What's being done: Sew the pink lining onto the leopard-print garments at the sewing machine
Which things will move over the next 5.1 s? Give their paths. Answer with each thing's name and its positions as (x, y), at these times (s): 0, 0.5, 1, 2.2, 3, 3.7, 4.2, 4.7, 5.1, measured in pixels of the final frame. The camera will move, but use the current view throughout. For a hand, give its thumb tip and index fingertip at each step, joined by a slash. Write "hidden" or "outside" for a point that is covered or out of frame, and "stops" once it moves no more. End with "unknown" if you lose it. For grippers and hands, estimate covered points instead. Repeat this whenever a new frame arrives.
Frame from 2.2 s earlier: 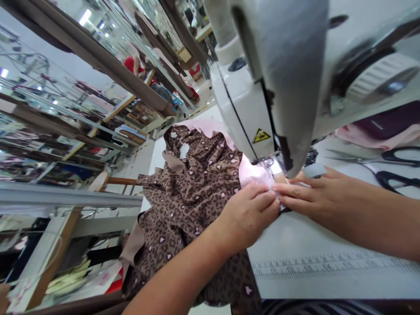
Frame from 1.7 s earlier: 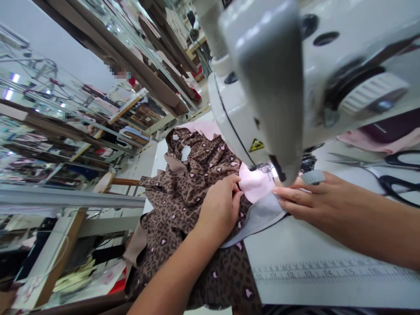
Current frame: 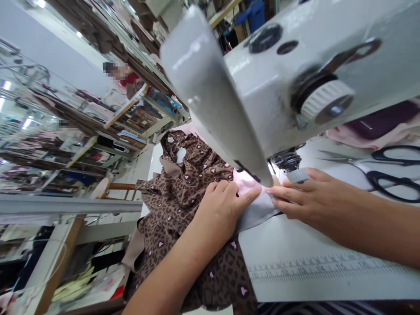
leopard-print garment with pink lining: (188, 203) (188, 202) (187, 205) (188, 200) (187, 205) (191, 202) (191, 206) (189, 212) (191, 212)
left hand: (233, 198)/(255, 192) (265, 195)/(266, 199) (257, 189)/(263, 190) (265, 193)/(268, 194) (260, 192)/(264, 192) (262, 191)/(262, 192) (262, 191)/(264, 191) (259, 184)/(260, 186) (259, 182)/(262, 185)
right hand: (303, 210)/(273, 206) (297, 209)/(275, 207) (291, 198)/(277, 203) (295, 191)/(278, 199) (288, 182)/(273, 188) (294, 189)/(276, 194) (292, 193)/(273, 194) (286, 185)/(272, 187) (281, 188)/(270, 186)

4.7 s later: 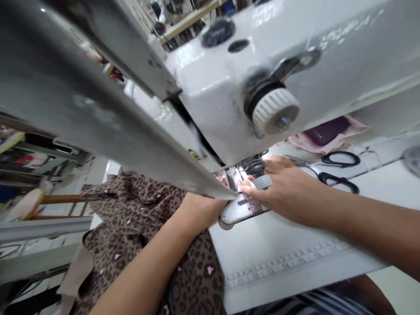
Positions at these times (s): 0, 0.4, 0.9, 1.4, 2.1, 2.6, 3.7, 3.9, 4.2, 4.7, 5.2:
leopard-print garment with pink lining: (150, 229) (152, 230) (152, 219) (148, 231) (143, 228) (147, 229) (148, 225) (146, 222) (145, 218) (147, 212) (133, 239)
left hand: (232, 190)/(233, 192) (230, 188)/(234, 190) (235, 193)/(234, 192) (228, 190)/(233, 193) (224, 187)/(232, 188) (225, 187)/(230, 186) (224, 192)/(230, 192) (222, 193)/(232, 187) (220, 187)/(227, 183) (226, 184)/(226, 182) (211, 177)/(207, 187)
right hand: (256, 189)/(244, 192) (252, 193)/(242, 190) (250, 196)/(251, 196) (247, 202)/(242, 190) (247, 199)/(247, 192) (251, 192)/(247, 192) (250, 191)/(245, 188) (250, 188)/(246, 188) (251, 187)/(245, 186) (254, 188)/(246, 188) (253, 200)/(251, 202)

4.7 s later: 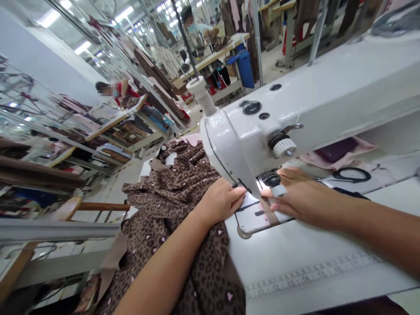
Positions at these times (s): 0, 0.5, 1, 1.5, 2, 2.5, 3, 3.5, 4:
leopard-print garment with pink lining: (180, 214) (170, 236) outside outside outside (141, 302) (173, 249) (172, 234) (155, 305)
left hand: (244, 195)/(244, 193) (233, 187)/(230, 195) outside outside outside outside (157, 172)/(160, 173) (136, 145)/(138, 142) outside
right hand: (270, 198)/(263, 199) (270, 209)/(268, 212) outside/(129, 313) outside outside/(142, 306) outside outside (212, 313)/outside outside

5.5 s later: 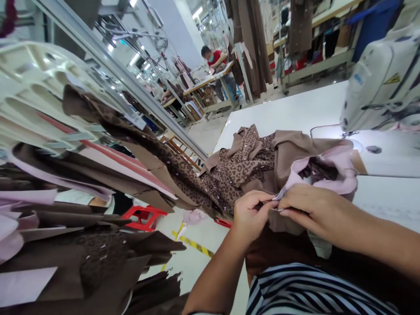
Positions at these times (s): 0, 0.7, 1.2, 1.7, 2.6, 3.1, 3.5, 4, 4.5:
leopard-print garment with pink lining: (272, 171) (271, 170) (271, 169) (272, 166) (276, 166) (284, 171) stops
left hand: (279, 200)/(278, 200) (266, 208)/(275, 209) (268, 207)/(277, 208) (274, 217)/(280, 207) (276, 212)/(277, 211) (271, 208)/(273, 194) (261, 206)/(262, 199) (273, 209)/(270, 200) (287, 202)/(286, 194)
right hand: (282, 206)/(281, 214) (280, 201)/(272, 206) (279, 203)/(266, 203) (284, 205)/(270, 204) (287, 206)/(273, 212) (297, 190)/(285, 195) (296, 186)/(288, 191) (297, 189)/(288, 193) (294, 192)/(280, 197)

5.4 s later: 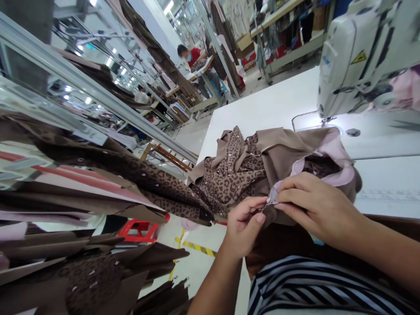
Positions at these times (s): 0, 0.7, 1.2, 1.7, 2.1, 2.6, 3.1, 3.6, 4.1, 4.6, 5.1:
left hand: (263, 213)/(270, 199) (270, 216)/(275, 213) (268, 217)/(274, 215) (269, 223)/(273, 217) (270, 221)/(274, 220) (272, 221)/(265, 221) (272, 228)/(268, 231) (277, 235)/(270, 236) (277, 234)/(267, 235) (270, 229)/(269, 234) (273, 226)/(267, 220)
right hand: (280, 201)/(272, 204) (279, 211)/(275, 218) (281, 212)/(276, 218) (279, 210)/(274, 216) (281, 210)/(262, 205) (280, 213)/(273, 222) (280, 213)/(274, 222) (285, 216)/(271, 223) (286, 217)/(271, 221) (285, 215)/(272, 222) (284, 215)/(275, 225)

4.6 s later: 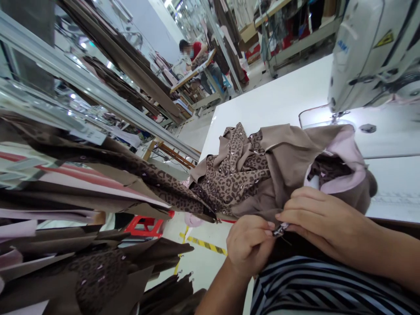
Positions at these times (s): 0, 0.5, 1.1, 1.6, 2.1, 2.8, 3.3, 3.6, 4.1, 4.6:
left hand: (274, 234)/(274, 239) (277, 231)/(272, 224) (281, 229)/(279, 224) (280, 229)/(279, 224) (284, 229)/(277, 223) (280, 236)/(275, 239) (281, 233)/(277, 238) (281, 227)/(281, 220) (279, 228)/(286, 228) (284, 231)/(292, 229)
right hand: (291, 220)/(276, 226) (290, 220)/(280, 229) (289, 220)/(280, 230) (287, 219)/(278, 228) (290, 218)/(280, 230) (292, 223)/(280, 231) (293, 221)/(280, 229) (291, 218)/(281, 228) (297, 226)/(297, 239) (302, 230)/(305, 247)

